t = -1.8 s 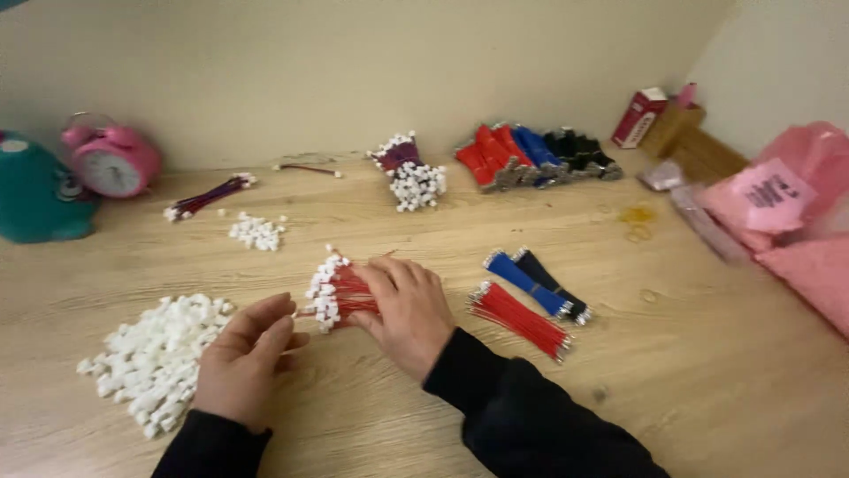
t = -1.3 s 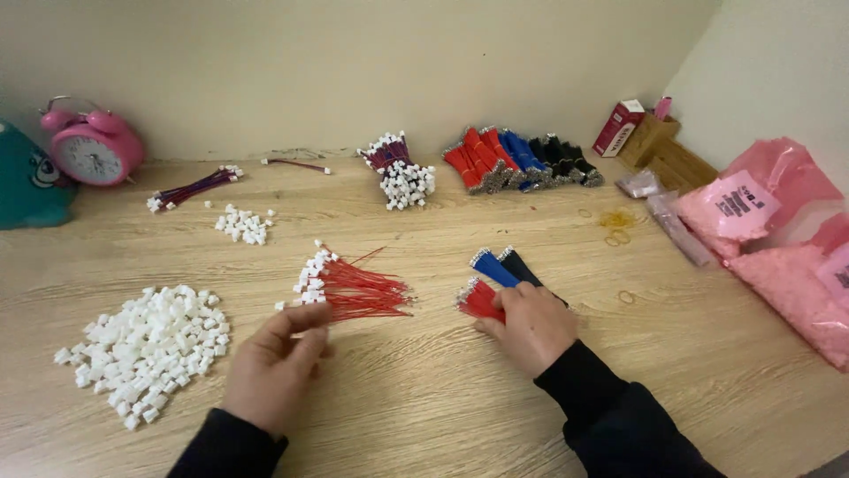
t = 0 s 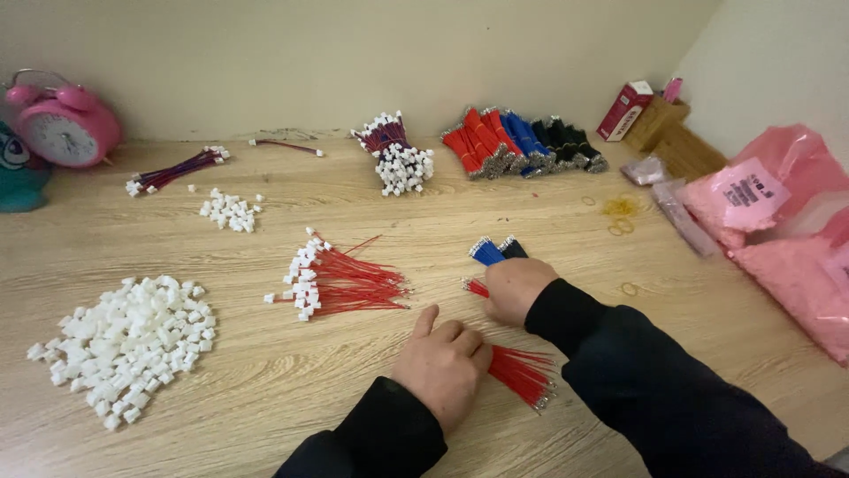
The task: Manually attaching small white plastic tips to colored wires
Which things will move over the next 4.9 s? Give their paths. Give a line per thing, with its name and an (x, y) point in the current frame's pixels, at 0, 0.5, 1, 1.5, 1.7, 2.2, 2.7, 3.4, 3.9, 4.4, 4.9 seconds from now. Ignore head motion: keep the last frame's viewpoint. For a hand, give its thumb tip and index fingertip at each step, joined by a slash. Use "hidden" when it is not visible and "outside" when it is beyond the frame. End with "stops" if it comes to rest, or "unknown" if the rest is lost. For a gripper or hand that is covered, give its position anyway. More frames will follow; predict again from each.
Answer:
handful of red wires: (478, 288) (490, 267) (488, 260) (308, 330) (311, 327) (304, 274) (316, 277) (322, 286) (321, 289) (320, 290) (313, 297)
left hand: (478, 358)/(478, 359) (488, 363)/(485, 360) (459, 350)/(487, 316) (283, 311)/(296, 284) (191, 324)/(197, 314) (218, 332)/(222, 318) (261, 327)/(255, 319) (279, 309)/(288, 294) (278, 308)/(289, 295) (277, 309)/(290, 296) (276, 311)/(282, 301)
right hand: (494, 300)/(505, 299) (496, 280)/(503, 274) (491, 270)/(498, 286) (312, 340)/(305, 344) (306, 340)/(312, 337) (290, 290)/(285, 292) (291, 293)/(289, 297) (309, 304)/(316, 303) (307, 309)/(320, 305) (307, 304)/(318, 297) (304, 304)/(314, 304)

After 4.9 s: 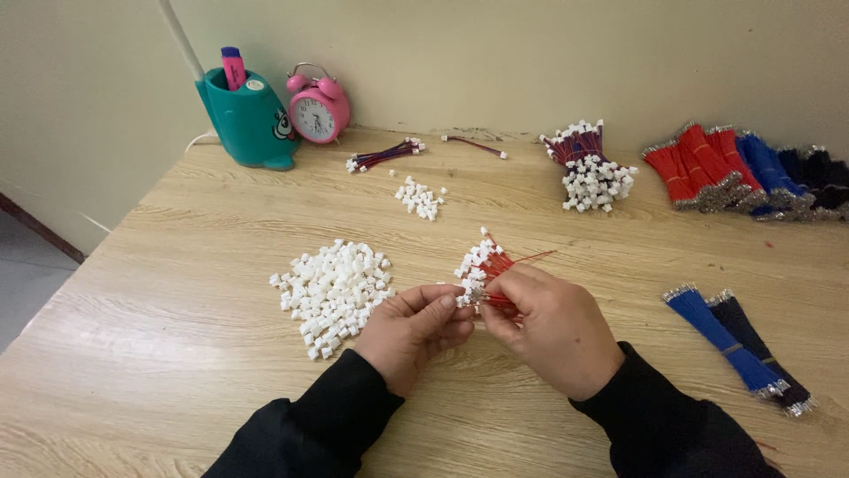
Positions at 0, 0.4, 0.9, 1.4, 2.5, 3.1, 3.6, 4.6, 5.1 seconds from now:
handful of red wires: (501, 304) (497, 308) (495, 307) (507, 282) (540, 263) (508, 292) stops
small white plastic connector: hidden hidden hidden hidden hidden (476, 305) (469, 299) (459, 300) (459, 299)
left hand: (451, 303)/(456, 294) (452, 302)/(459, 295) (454, 300)/(460, 292) (459, 296)/(463, 293) (403, 288)/(402, 281) (472, 305)/(472, 301) (459, 303)/(472, 289) (457, 305)/(460, 289) (456, 304)/(452, 283)
right hand: (485, 306)/(495, 309) (477, 313)/(486, 312) (477, 313)/(484, 311) (493, 287)/(500, 303) (523, 260)/(516, 266) (483, 304)/(480, 301) (488, 298)/(482, 297) (487, 301)/(482, 298) (485, 304)/(481, 298)

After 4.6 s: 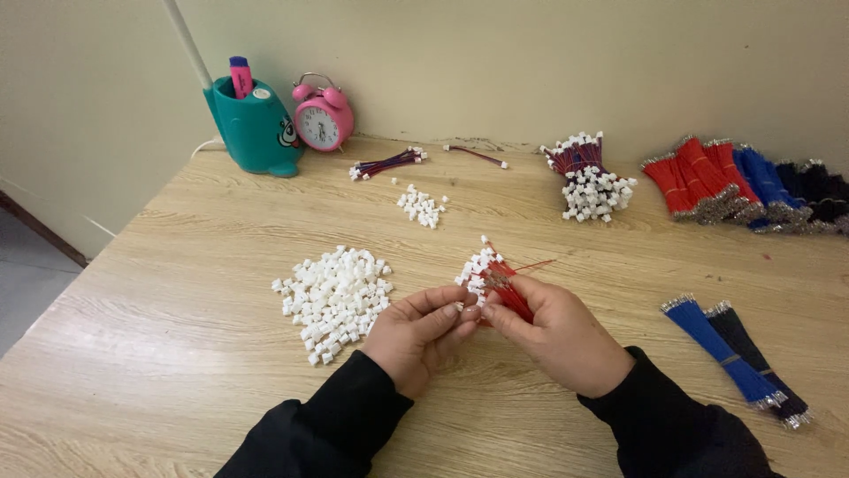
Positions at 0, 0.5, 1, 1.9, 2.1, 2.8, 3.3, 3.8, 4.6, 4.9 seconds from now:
handful of red wires: (512, 297) (513, 299) (509, 302) (497, 314) (500, 300) (523, 284) (513, 282) (498, 300) (515, 294) (511, 298)
small white plastic connector: hidden hidden hidden hidden hidden hidden (461, 293) (474, 306) (464, 300) (460, 305)
left hand: (457, 312)/(460, 296) (456, 311)/(452, 290) (459, 309)/(455, 292) (466, 314)/(458, 301) (452, 300)/(453, 284) (403, 282)/(397, 273) (455, 292)/(457, 300) (470, 310)/(474, 307) (458, 308)/(459, 292) (454, 306)/(463, 293)
right hand: (486, 309)/(482, 305) (484, 311)/(480, 305) (485, 310)/(495, 314) (484, 321)/(493, 320) (485, 305)/(488, 311) (504, 289)/(510, 287) (499, 291)/(497, 284) (481, 310)/(496, 323) (490, 300)/(490, 306) (486, 306)/(492, 313)

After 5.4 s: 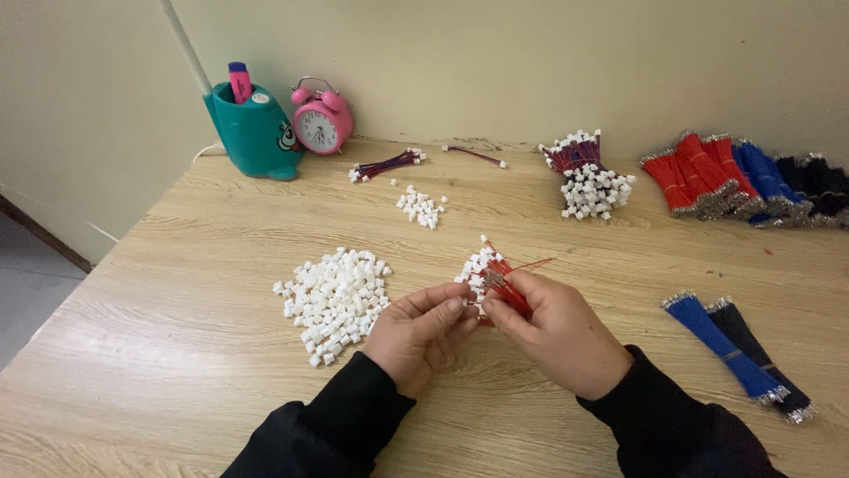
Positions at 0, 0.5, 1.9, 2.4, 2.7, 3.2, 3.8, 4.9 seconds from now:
handful of red wires: (511, 295) (511, 298) (499, 309) (556, 256) (540, 263) (511, 294) stops
small white plastic connector: (464, 301) (462, 306) (469, 309) (463, 344) stops
left hand: (459, 306)/(464, 291) (456, 309)/(457, 290) (467, 310)/(460, 299) (426, 283)/(436, 272) (386, 272)/(385, 276) (463, 298)/(473, 288) (474, 303)/(477, 301) (461, 304)/(465, 291)
right hand: (487, 304)/(492, 309) (486, 308)/(495, 319) (482, 312)/(507, 325) (535, 262)/(538, 243) (525, 262)/(530, 280) (485, 302)/(479, 304) (484, 303)/(491, 308) (492, 303)/(506, 319)

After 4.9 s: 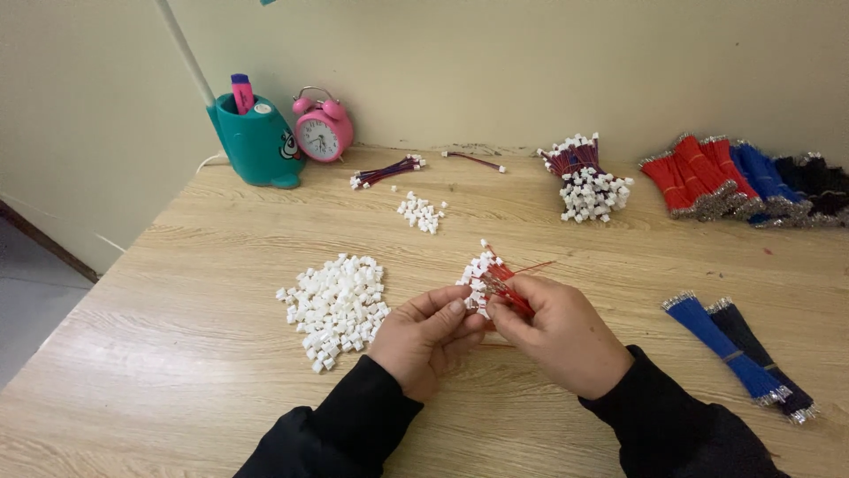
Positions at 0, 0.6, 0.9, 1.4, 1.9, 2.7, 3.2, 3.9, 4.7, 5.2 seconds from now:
handful of red wires: (512, 297) (511, 302) (504, 303) (571, 256) (541, 263) (525, 281) (507, 302) stops
small white plastic connector: hidden hidden hidden hidden hidden hidden (445, 309) (470, 313) stops
left hand: (462, 307)/(466, 294) (465, 313)/(468, 298) (472, 315)/(470, 302) (455, 308)/(463, 290) (397, 331)/(389, 313) (390, 317)/(384, 306) (452, 316)/(440, 314) (460, 313)/(463, 313) (456, 311)/(462, 299) (459, 313)/(461, 299)
right hand: (492, 305)/(506, 321) (493, 309)/(522, 326) (489, 310)/(504, 325) (545, 250)/(535, 256) (527, 264)/(522, 270) (507, 274)/(504, 283) (485, 309)/(483, 318) (486, 311)/(491, 322) (486, 313)/(495, 325) (485, 315)/(517, 332)

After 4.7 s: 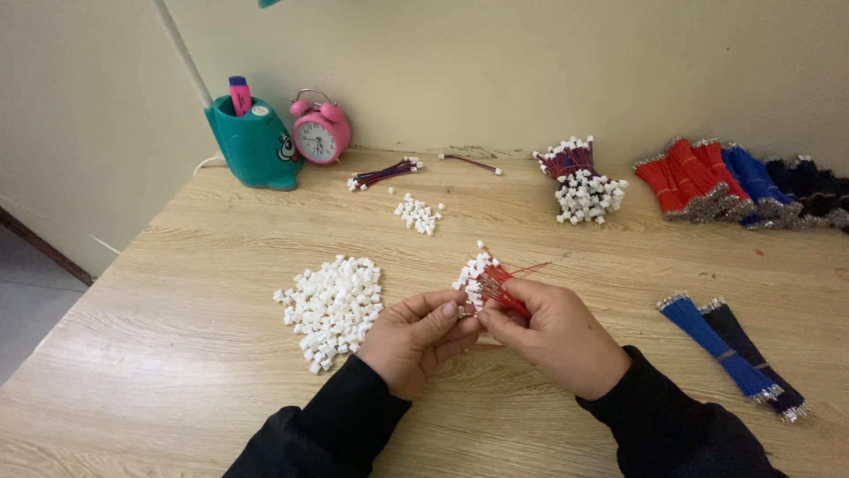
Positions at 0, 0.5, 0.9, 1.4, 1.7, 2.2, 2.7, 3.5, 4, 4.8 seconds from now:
handful of red wires: (508, 301) (505, 304) (498, 310) (508, 314) (512, 300) (497, 324) (496, 330) (513, 345) (529, 333) (526, 335)
left hand: (453, 312)/(459, 299) (457, 313)/(459, 300) (463, 314)/(464, 302) (465, 319)/(471, 307) (398, 295)/(405, 276) (374, 340)/(370, 331) (415, 333)/(414, 308) (442, 348)/(439, 343) (458, 320)/(477, 316) (474, 341)/(481, 338)
right hand: (484, 314)/(492, 325) (483, 315)/(515, 332) (478, 317)/(507, 334) (501, 325)/(498, 325) (507, 312)/(508, 313) (480, 336)/(476, 331) (472, 338)/(487, 352) (497, 356)/(492, 349) (502, 341)/(493, 335) (499, 344)/(487, 331)

